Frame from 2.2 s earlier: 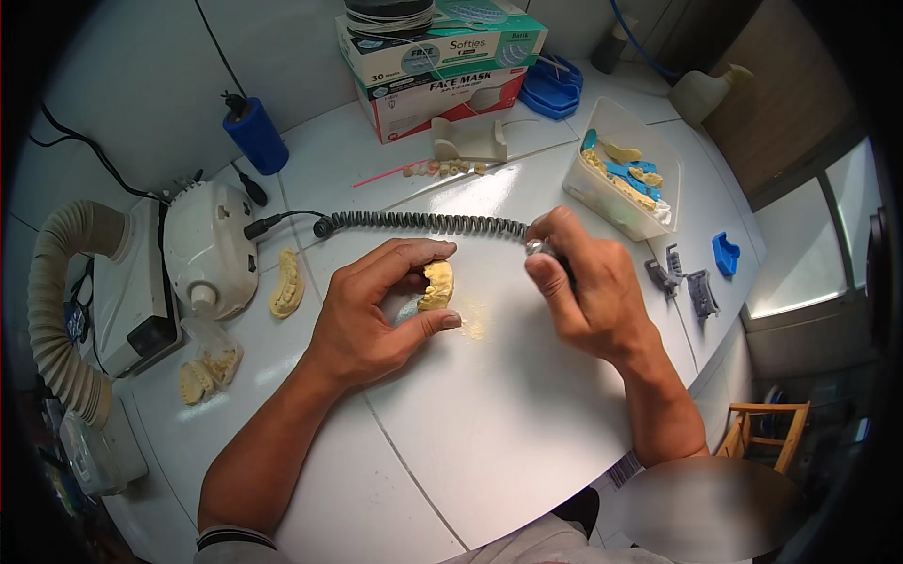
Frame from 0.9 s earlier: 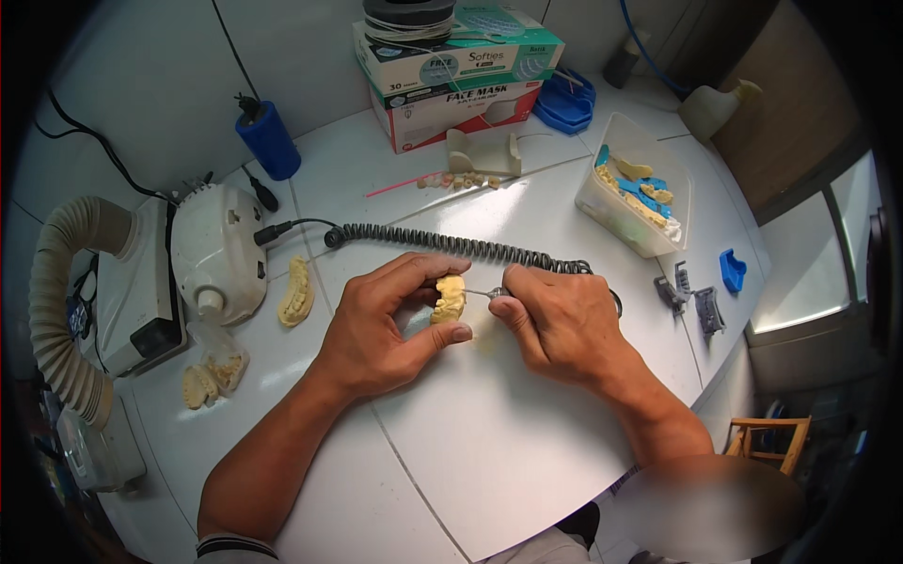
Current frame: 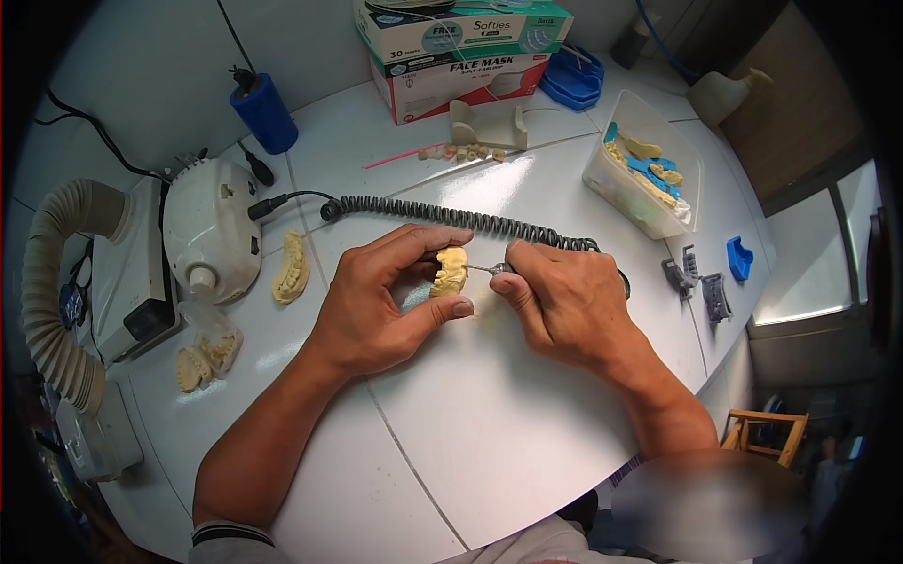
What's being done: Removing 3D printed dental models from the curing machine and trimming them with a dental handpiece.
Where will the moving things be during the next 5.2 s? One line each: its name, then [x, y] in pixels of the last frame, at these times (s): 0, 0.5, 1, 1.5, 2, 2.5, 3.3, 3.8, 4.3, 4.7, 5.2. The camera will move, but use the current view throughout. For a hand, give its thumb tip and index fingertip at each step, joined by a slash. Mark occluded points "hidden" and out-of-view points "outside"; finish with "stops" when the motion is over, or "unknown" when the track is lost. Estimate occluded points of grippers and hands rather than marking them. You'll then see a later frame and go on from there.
dental handpiece with coiled cord: [504, 269] [504, 268] [505, 267] [506, 265] [507, 263] [508, 261] [502, 265] [501, 271] [502, 268] [503, 265] [542, 235]

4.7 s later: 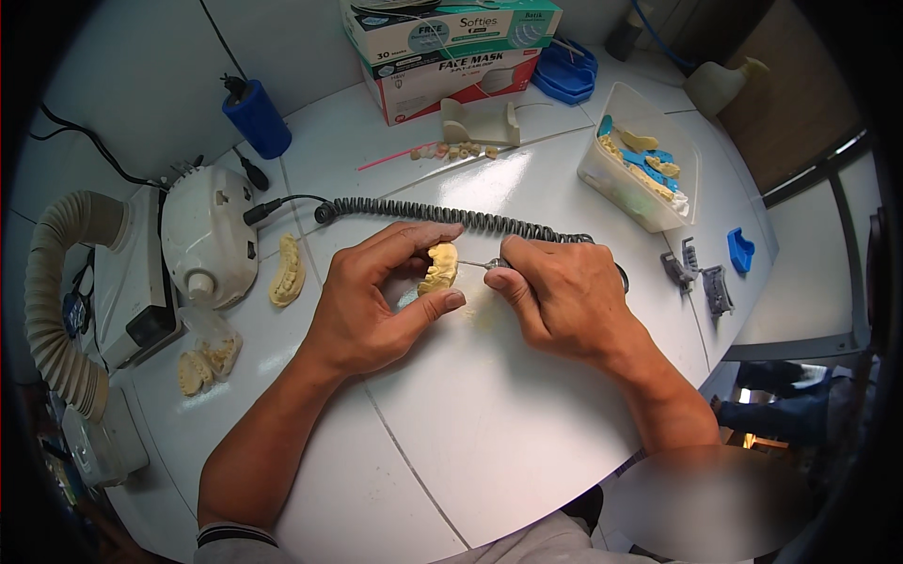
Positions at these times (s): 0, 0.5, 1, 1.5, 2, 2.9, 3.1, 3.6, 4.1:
yellow dental arch model: [440, 268] [443, 270] [431, 257] [50, 404] [57, 366] [421, 240] [424, 248] [446, 260] [445, 260]
dental handpiece with coiled cord: [498, 264] [537, 232] [533, 226] [520, 227] [518, 226] [531, 231] [526, 239] [511, 259] [512, 256]
left hand: [458, 301]/[459, 233] [464, 307]/[456, 239] [455, 288]/[421, 185] unknown
right hand: [489, 275]/[526, 279] [525, 237]/[553, 257] [522, 234]/[550, 256] [514, 234]/[532, 253] [512, 233]/[531, 252] [517, 241]/[541, 257] [514, 247]/[542, 265] [504, 265]/[537, 277] [504, 263]/[535, 276]

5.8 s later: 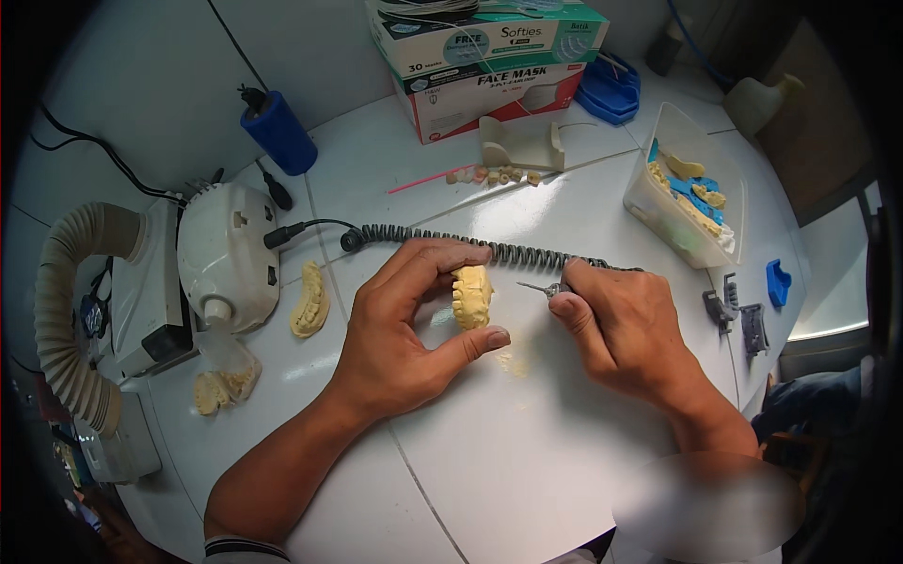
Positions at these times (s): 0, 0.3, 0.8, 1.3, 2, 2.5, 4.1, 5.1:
dental handpiece with coiled cord: [559, 290] [557, 282] [549, 284] [543, 276] [542, 280] [541, 281] [540, 281] [548, 286]
left hand: [497, 340]/[488, 254] [496, 332]/[490, 237] [498, 336]/[496, 247] [498, 331]/[497, 245] [496, 328]/[498, 235] [497, 331]/[497, 232] [498, 329]/[498, 233] [503, 339]/[493, 259]
right hand: [550, 296]/[587, 305] [545, 291]/[587, 299] [539, 291]/[582, 299] [535, 286]/[581, 296] [532, 290]/[576, 298] [528, 291]/[572, 298] [531, 292]/[571, 299] [536, 299]/[574, 299]

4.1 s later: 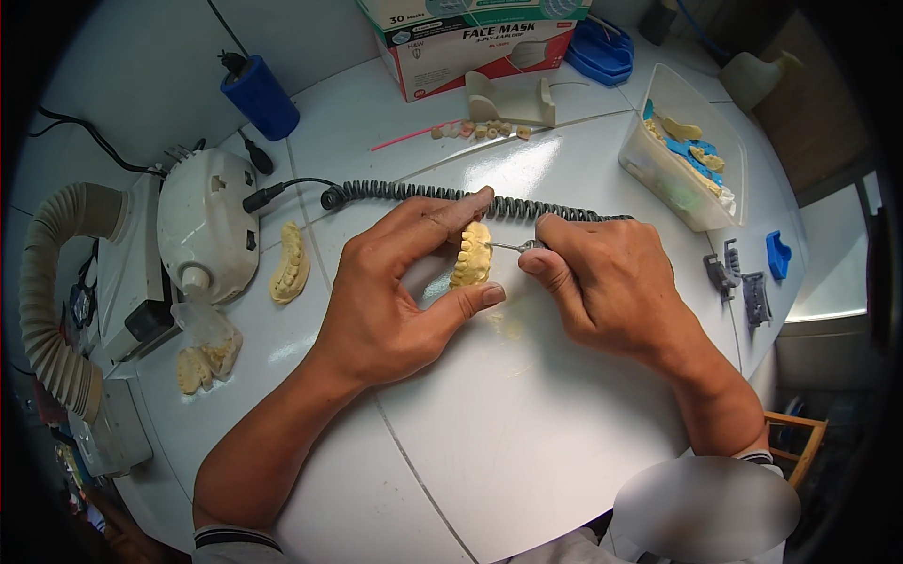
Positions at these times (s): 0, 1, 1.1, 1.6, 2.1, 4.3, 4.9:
left hand: [490, 297]/[487, 196] [495, 308]/[483, 223] stops

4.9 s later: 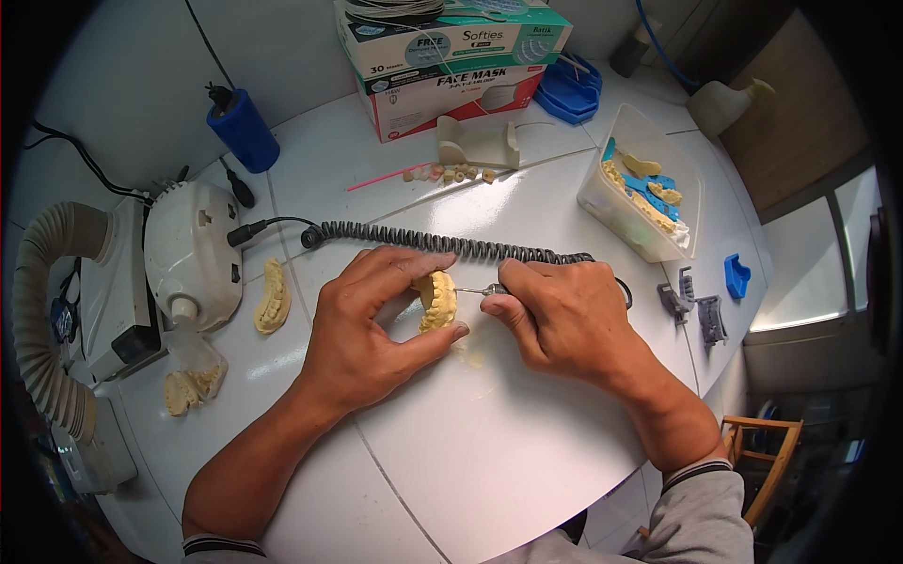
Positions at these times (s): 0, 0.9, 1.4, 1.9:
left hand: [453, 335]/[450, 260] [464, 341]/[454, 261] stops

